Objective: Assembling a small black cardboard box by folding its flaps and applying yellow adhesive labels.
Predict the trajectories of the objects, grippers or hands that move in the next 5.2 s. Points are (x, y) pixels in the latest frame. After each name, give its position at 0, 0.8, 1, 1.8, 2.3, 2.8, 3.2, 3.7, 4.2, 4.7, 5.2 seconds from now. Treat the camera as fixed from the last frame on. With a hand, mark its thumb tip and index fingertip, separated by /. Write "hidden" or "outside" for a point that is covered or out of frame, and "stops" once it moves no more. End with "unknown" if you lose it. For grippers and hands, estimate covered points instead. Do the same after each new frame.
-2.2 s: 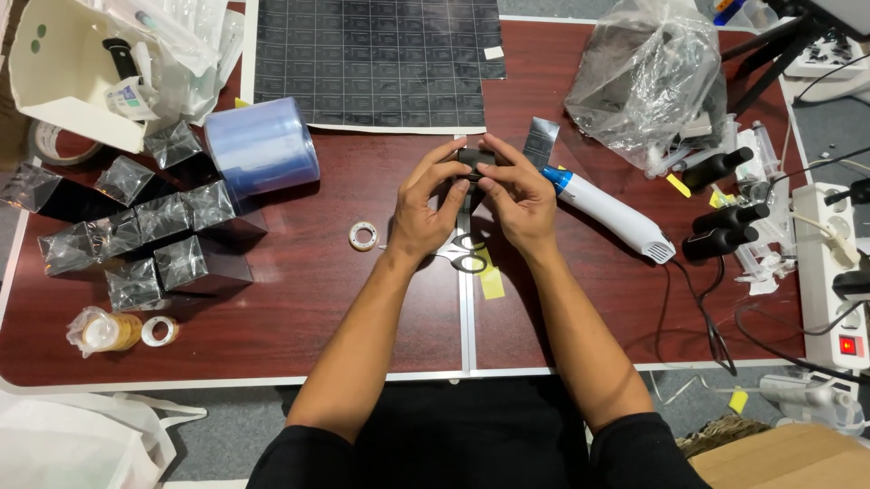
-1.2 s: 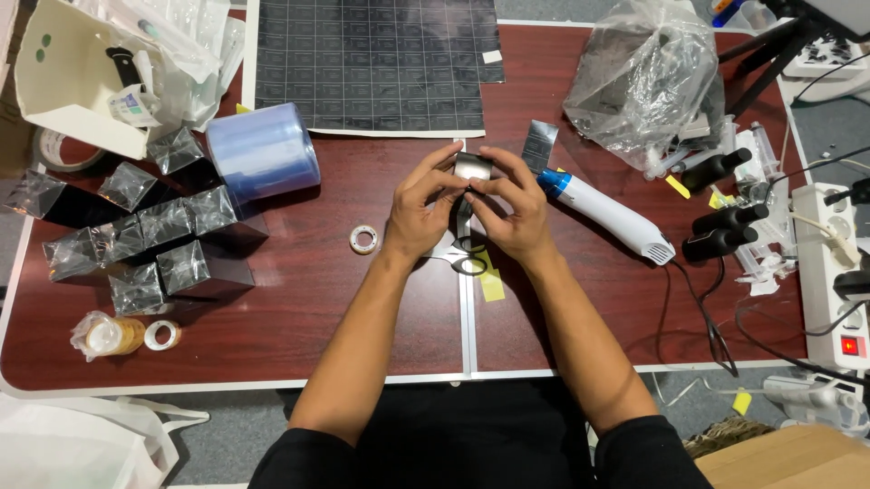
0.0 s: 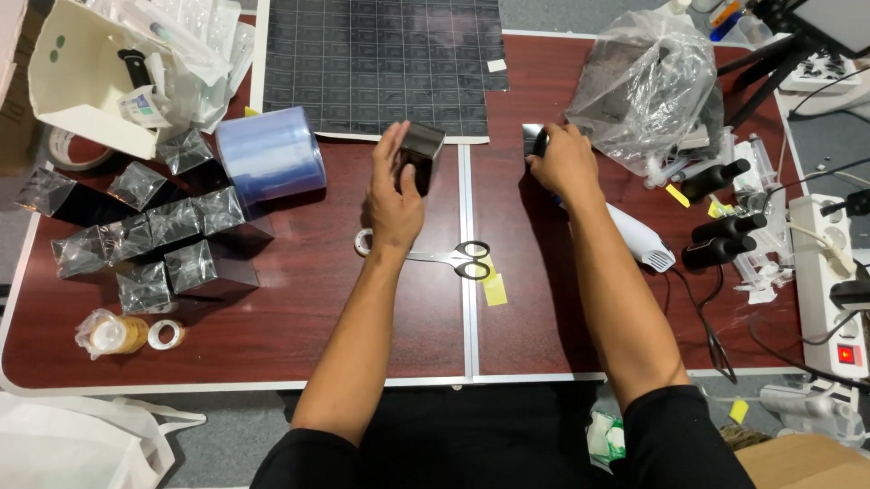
small black cardboard box: (419, 155) (404, 142) stops
black label strip: (534, 141) (477, 181) (468, 186) (414, 156) (479, 193) (491, 180) (485, 202) (479, 212) (484, 192) (479, 180) (434, 148)
black-handled scissors: (450, 258) (450, 258) (450, 258) (526, 232) (541, 168) (554, 165) (560, 167) (514, 182) (549, 179) (530, 174) (479, 201)
left hand: (410, 168)/(398, 127) (447, 174)/(430, 148) (474, 192)/(465, 160) (433, 170)/(418, 147) (487, 214)/(486, 175) (474, 192)/(464, 172) (466, 210)/(478, 192) (465, 204)/(448, 151) (494, 214)/(474, 169) (465, 184)/(472, 171) (442, 172)/(430, 154)
right hand: (532, 161)/(545, 131) (495, 184)/(508, 170) (499, 194)/(509, 182) (534, 233)/(527, 224) (504, 197)/(516, 191) (511, 194)/(525, 195) (514, 187)/(532, 190) (481, 213)/(500, 204) (510, 190)/(527, 191) (489, 201)/(505, 197) (479, 213)/(457, 219)

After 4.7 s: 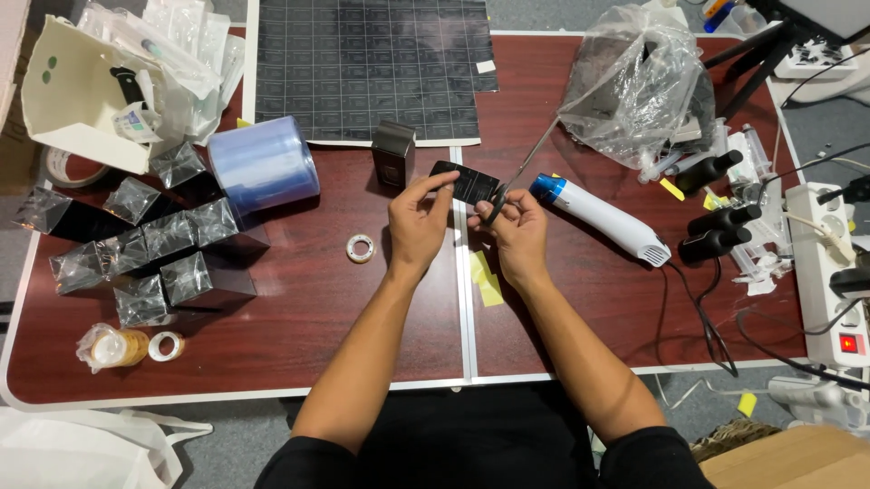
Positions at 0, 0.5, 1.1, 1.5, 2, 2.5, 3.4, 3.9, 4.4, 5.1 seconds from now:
black label strip: (466, 183) (421, 153) (432, 161) (433, 164) (436, 164) (434, 164) (430, 163) (429, 164) (427, 167) (477, 207)
black-handled scissors: (517, 175) (465, 204) (448, 218) (445, 218) (446, 214) (443, 210) (432, 206) (433, 206) (453, 202) (493, 188)
left hand: (453, 188)/(459, 174) (430, 177)/(417, 159) (441, 183)/(428, 159) (442, 186)/(431, 162) (442, 188)/(433, 166) (441, 187)/(433, 165) (442, 184)/(431, 160) (441, 183)/(432, 160) (440, 186)/(433, 162) (471, 225)/(487, 209)
right hand: (479, 203)/(495, 199) (468, 216)/(448, 222) (444, 232)/(442, 238) (445, 231)/(439, 238) (449, 230)/(443, 238) (445, 230)/(441, 240) (438, 227)/(444, 246) (438, 227)/(443, 245) (450, 216)/(458, 228) (508, 195)/(510, 191)

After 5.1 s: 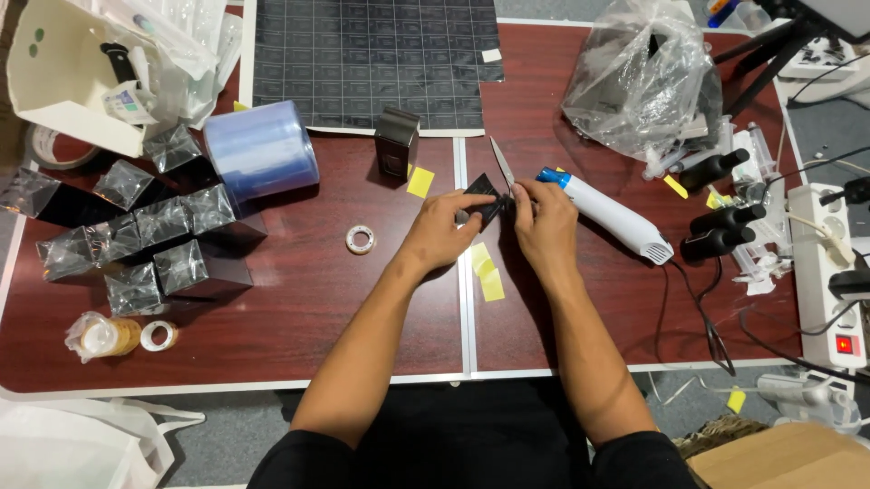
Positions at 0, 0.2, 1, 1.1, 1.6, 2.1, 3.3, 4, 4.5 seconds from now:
small black cardboard box: (396, 143) (396, 143) (420, 137) (428, 138) (436, 134) stops
black label strip: (483, 200) (489, 186) (491, 159) stops
small black label with yellow backing: (420, 181) (420, 181) (431, 187) (437, 190) (450, 203) (469, 202) (442, 173) stops
left hand: (476, 218)/(493, 202) (473, 205)/(466, 196) (415, 166)/(396, 141) (419, 168)/(402, 142) (418, 169)/(415, 121) (458, 191)/(463, 182) (439, 180)/(436, 154) (451, 178)/(439, 162) (452, 176)/(438, 152)
right hand: (514, 188)/(515, 184) (502, 195)/(511, 180) (429, 198)/(441, 178) (436, 204)/(446, 185) (450, 216)/(458, 204) (469, 199)/(476, 190) (507, 207)/(524, 204) (527, 214)/(535, 210) (498, 193)/(500, 186)

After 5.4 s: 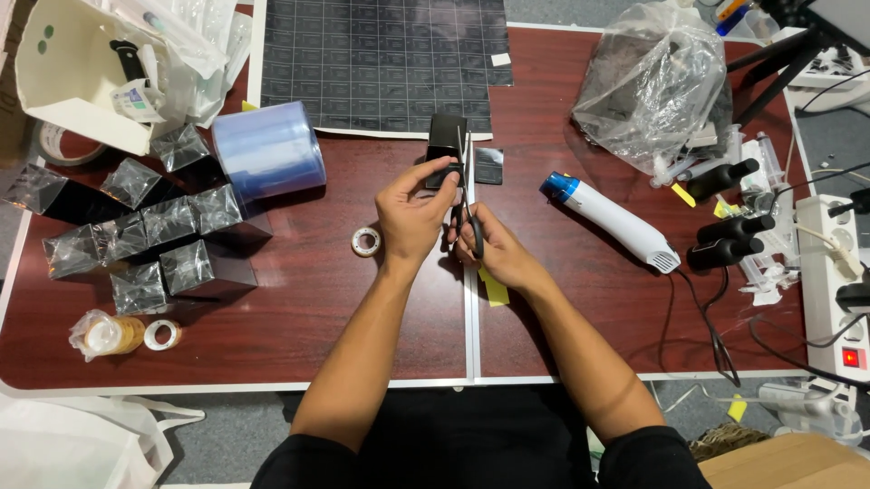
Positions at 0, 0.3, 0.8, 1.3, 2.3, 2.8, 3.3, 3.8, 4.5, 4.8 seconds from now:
black-handled scissors: (465, 208) (465, 205) (468, 197) (518, 178) (463, 212) (460, 214) (460, 211) (458, 208) (526, 185) (525, 189)
small black label with yellow backing: (443, 177) (443, 177) (443, 176) (455, 172) (447, 169) (443, 169) (443, 167) (441, 169) (461, 175) (474, 183)
left hand: (455, 176)/(449, 158) (455, 176)/(449, 159) (458, 174)/(449, 157) (430, 188)/(449, 160) (458, 179)/(448, 151) (453, 180)/(444, 149) (453, 179)/(444, 148) (453, 177)/(442, 146) (457, 189)/(463, 156) (470, 197)/(462, 173)
right hand: (460, 222)/(453, 224) (457, 224)/(454, 228) (457, 219)/(463, 227) (512, 200)/(532, 203) (456, 228)/(452, 226) (454, 231)/(450, 229) (453, 232)/(452, 232) (450, 231)/(456, 235) (524, 207)/(536, 213) (523, 210)/(534, 212)

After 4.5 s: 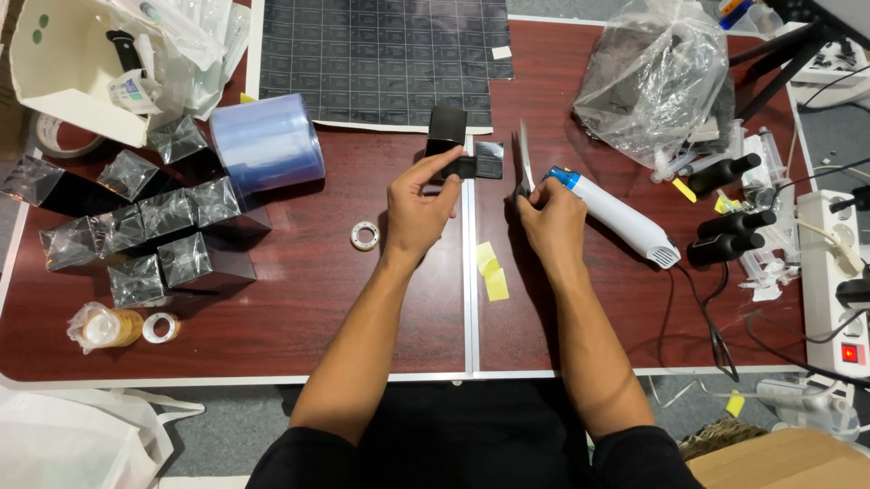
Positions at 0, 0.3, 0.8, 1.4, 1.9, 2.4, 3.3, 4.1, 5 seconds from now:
black-handled scissors: (525, 177) (523, 181) (513, 149) stops
small black label with yellow backing: (459, 167) (473, 176) (484, 185) (495, 185) (493, 183) (487, 187) (486, 178) (474, 162) (469, 183)
left hand: (456, 181)/(462, 147) (468, 190)/(460, 165) (476, 190)/(477, 181) (492, 199)/(491, 189) (488, 194)/(489, 188) (485, 189)/(485, 188) (465, 178)/(469, 184) (456, 170)/(460, 170) (468, 175)/(466, 177)
right hand: (523, 201)/(535, 206) (522, 203)/(533, 205) (490, 194)/(496, 188) (492, 192)/(493, 188) (486, 199)/(495, 185) (484, 200)/(490, 186) (631, 344)/(633, 354) (486, 170)/(477, 163) (470, 187)/(472, 177)

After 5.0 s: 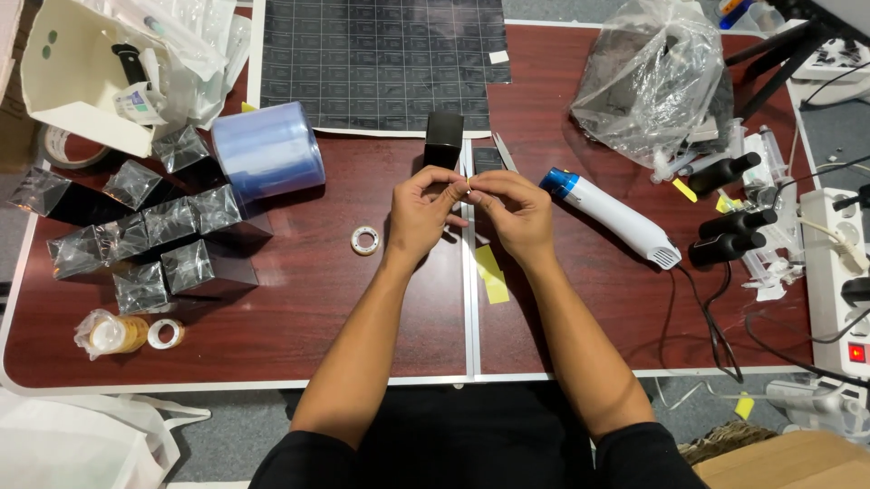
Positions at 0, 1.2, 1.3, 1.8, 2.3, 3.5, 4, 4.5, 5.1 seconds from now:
left hand: (467, 180)/(465, 181) (471, 184)/(468, 180) (472, 184)/(470, 181) (479, 189)/(476, 183) (488, 198)/(483, 189) (475, 187)/(474, 179) (472, 185)/(473, 179) stops
right hand: (469, 191)/(471, 182) (471, 196)/(472, 187) (472, 196)/(473, 187) (477, 190)/(477, 189) (488, 188)/(484, 189) (471, 199)/(477, 183) stops

